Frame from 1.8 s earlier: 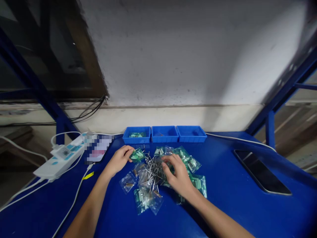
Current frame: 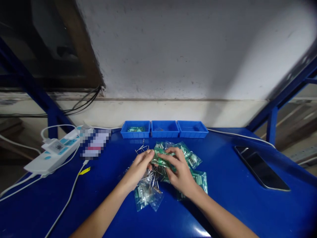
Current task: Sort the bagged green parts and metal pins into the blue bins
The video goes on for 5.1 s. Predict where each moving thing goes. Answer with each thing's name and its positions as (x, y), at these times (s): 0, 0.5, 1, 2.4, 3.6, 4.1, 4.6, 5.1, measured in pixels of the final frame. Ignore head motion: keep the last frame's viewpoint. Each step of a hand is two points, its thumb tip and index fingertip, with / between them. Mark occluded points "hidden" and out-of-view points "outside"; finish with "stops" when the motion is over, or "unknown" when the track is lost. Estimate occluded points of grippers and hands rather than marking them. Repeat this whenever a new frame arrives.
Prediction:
small bag of green parts: (159, 158) (141, 126) (137, 129) stops
metal pin: hidden hidden hidden (159, 155) (189, 131) hidden hidden hidden
left hand: (154, 152)/(160, 156) (141, 129)/(142, 124) (137, 146)/(143, 144) (158, 156)/(160, 155) (136, 151)/(138, 152) (154, 156)/(159, 148) (158, 155)/(157, 161) (156, 156)/(159, 156)
right hand: (168, 165)/(158, 154) (171, 157)/(170, 153) (171, 156)/(172, 160) (167, 159)/(166, 163) (194, 134)/(198, 131) (162, 162)/(159, 157) (164, 160)/(163, 158) (166, 157)/(165, 160)

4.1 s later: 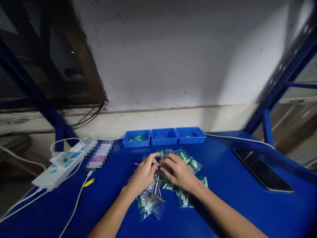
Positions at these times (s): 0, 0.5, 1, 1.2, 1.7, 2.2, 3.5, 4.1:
metal pin: (159, 165) (162, 163) (162, 163) (161, 162) (163, 159) (190, 131) hidden hidden
left hand: (155, 163)/(159, 155) (158, 162)/(158, 168) (157, 162)/(159, 162) (156, 162)/(158, 162) (149, 157)/(152, 158) (139, 159)/(140, 160) (158, 165)/(158, 169) (159, 167)/(159, 171)
right hand: (163, 168)/(160, 163) (164, 166)/(164, 164) (166, 163)/(165, 167) (166, 164)/(165, 166) (171, 162)/(169, 164) (189, 142)/(195, 135) (168, 166)/(166, 169) (168, 165)/(168, 168)

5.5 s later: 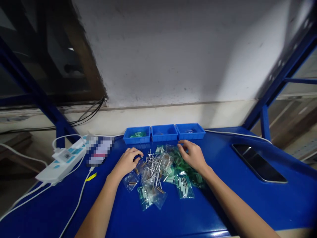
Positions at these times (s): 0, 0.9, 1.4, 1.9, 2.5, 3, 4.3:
metal pin: hidden (162, 159) (162, 160) (163, 158) (161, 158) (191, 132) hidden
left hand: (139, 157)/(143, 157) (159, 157)/(161, 159) (160, 160)/(161, 168) (160, 159)/(161, 159) (156, 155)/(158, 162) (143, 152)/(147, 149) (158, 158)/(159, 161)
right hand: (179, 145)/(178, 143) (165, 161)/(164, 161) (166, 160)/(164, 164) (166, 159)/(166, 163) (166, 160)/(164, 161) (193, 136)/(193, 135) (165, 159)/(165, 161)

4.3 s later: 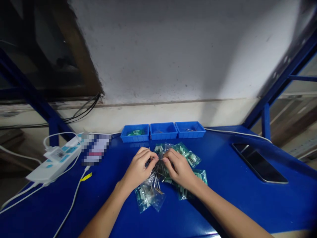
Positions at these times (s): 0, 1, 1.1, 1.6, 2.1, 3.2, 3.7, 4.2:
metal pin: (160, 159) (159, 161) (159, 161) (191, 124) hidden hidden hidden hidden
metal pin: hidden hidden hidden hidden (141, 155) (161, 159) (167, 153) hidden
left hand: (156, 158)/(157, 161) (155, 156)/(154, 162) (153, 154)/(152, 162) (144, 155)/(143, 156) (137, 157)/(138, 156) (157, 159)/(158, 160) (145, 151)/(148, 153) (138, 156)/(138, 158)
right hand: (164, 159)/(163, 161) (163, 161)/(163, 164) (160, 164)/(160, 164) (193, 130)/(198, 124) (175, 147)/(177, 136) (163, 161)/(162, 164) (172, 151)/(171, 154) (178, 142)/(182, 134)

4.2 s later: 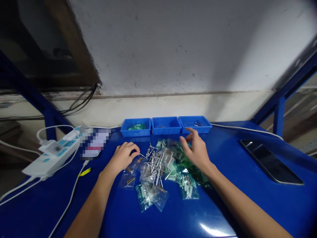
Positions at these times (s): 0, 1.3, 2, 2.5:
left hand: (139, 152)/(139, 154) (162, 161)/(162, 161) (158, 157)/(159, 161) (164, 158)/(164, 165)
right hand: (183, 138)/(187, 129) (168, 152)/(171, 160) (169, 155)/(162, 148) (169, 150)/(168, 151)

